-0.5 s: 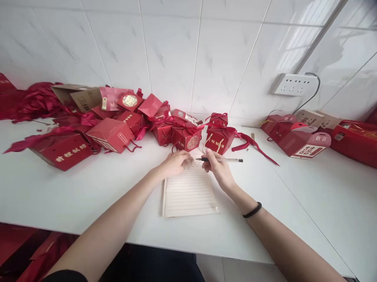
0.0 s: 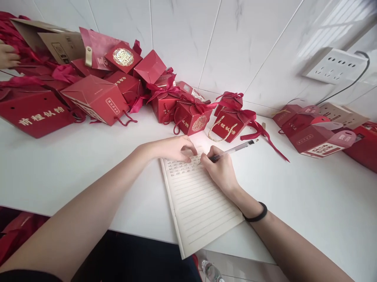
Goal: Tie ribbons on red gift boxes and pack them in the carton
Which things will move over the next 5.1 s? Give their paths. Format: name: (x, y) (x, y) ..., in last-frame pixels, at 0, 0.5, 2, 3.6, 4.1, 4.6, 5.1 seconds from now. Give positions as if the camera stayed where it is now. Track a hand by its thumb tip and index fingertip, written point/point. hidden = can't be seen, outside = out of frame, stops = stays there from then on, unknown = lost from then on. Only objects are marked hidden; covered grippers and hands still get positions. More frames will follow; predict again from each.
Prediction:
pen: (233, 150) (226, 151) (229, 160) (227, 162) (236, 175) hidden hidden
lined notepad: (199, 197) (203, 205) stops
red floral gift box with gold strap: (151, 67) (151, 67) (151, 67) hidden (257, 139) (229, 165) (232, 171)
left hand: (191, 163)/(196, 156) (190, 162)/(197, 156) (184, 147)/(188, 148) unknown
right hand: (202, 155)/(211, 163) (201, 160)/(212, 164) (212, 146)/(210, 148) (223, 133)/(214, 137) (293, 122)/(275, 125) (248, 142)/(250, 139) (244, 147)/(246, 149)

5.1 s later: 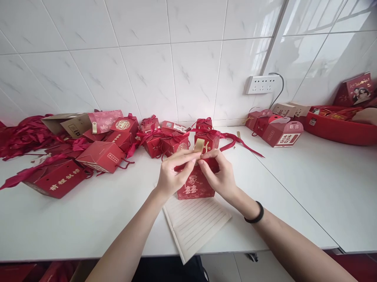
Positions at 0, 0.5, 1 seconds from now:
left hand: (194, 160)/(202, 157) (191, 161)/(197, 149) (193, 162)/(200, 148)

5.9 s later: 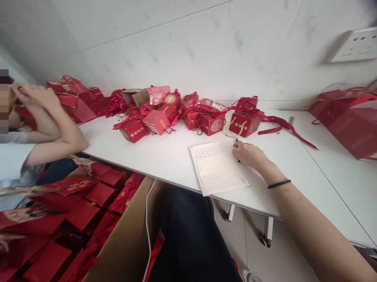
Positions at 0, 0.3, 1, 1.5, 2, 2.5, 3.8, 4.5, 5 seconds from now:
pen: (238, 151) (236, 146) (244, 147) (247, 144) (245, 144) (245, 144) (230, 151) stops
right hand: (237, 151)/(233, 145) (240, 146)/(233, 143) (222, 139)/(226, 144) (221, 146)/(229, 151) (220, 147)/(229, 152) (221, 147)/(229, 152) (237, 139)/(233, 140) (231, 142)/(228, 144) (231, 142)/(229, 145)

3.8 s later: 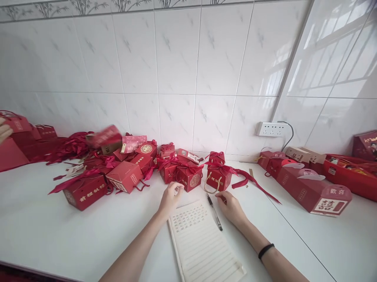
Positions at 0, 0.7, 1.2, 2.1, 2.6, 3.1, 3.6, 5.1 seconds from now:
pen: (215, 213) (215, 213) (215, 213) (215, 213) (215, 213) (215, 213) (215, 213) (227, 208)
red gift box with ribbon bow and red cord: (125, 177) (125, 177) (128, 175) (106, 231) outside outside outside outside
left hand: (181, 188)/(184, 190) (158, 183)/(156, 177) (126, 182)/(115, 172) (58, 269)/(101, 244) unknown
right hand: (220, 198)/(216, 198) (215, 203)/(212, 204) (215, 203)/(213, 204) (216, 204)/(215, 204) outside unknown

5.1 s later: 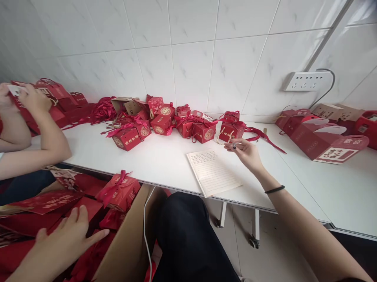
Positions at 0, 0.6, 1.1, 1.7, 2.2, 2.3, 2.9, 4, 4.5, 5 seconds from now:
pen: (233, 146) (236, 144) (234, 146) (231, 145) (230, 144) (230, 144) (235, 143) (213, 140) (213, 140) hidden
red window gift box with couple illustration: (202, 114) (202, 114) (202, 114) (202, 114) (202, 114) (202, 114) (202, 114) (198, 116) (198, 110) (212, 131)
left hand: (110, 215)/(95, 200) (202, 135)/(201, 138) (213, 153)/(210, 150) (213, 153)/(210, 150) (213, 153)/(210, 151) (213, 153)/(210, 150) (212, 152)/(210, 151) (215, 151)/(212, 151) (212, 147)/(212, 149) (207, 131)/(213, 137)
right hand: (230, 142)/(231, 141) (234, 137)/(227, 143) (218, 146)/(225, 151) (221, 152)/(228, 155) (222, 152)/(229, 155) (222, 152)/(229, 155) (225, 146)/(230, 151) (204, 121)/(207, 122) (209, 104)/(208, 106) (245, 116)/(238, 116)

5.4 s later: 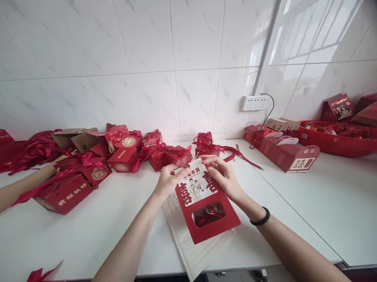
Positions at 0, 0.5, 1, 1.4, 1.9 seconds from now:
red window gift box with couple illustration: (205, 204) (211, 187) (210, 190) stops
left hand: (191, 168)/(190, 169) (205, 160)/(196, 158) (202, 166)/(205, 162) (203, 167)/(209, 165) (204, 170)/(209, 164)
right hand: (209, 169)/(204, 168) (210, 170)/(213, 166) (207, 172)/(211, 169) stops

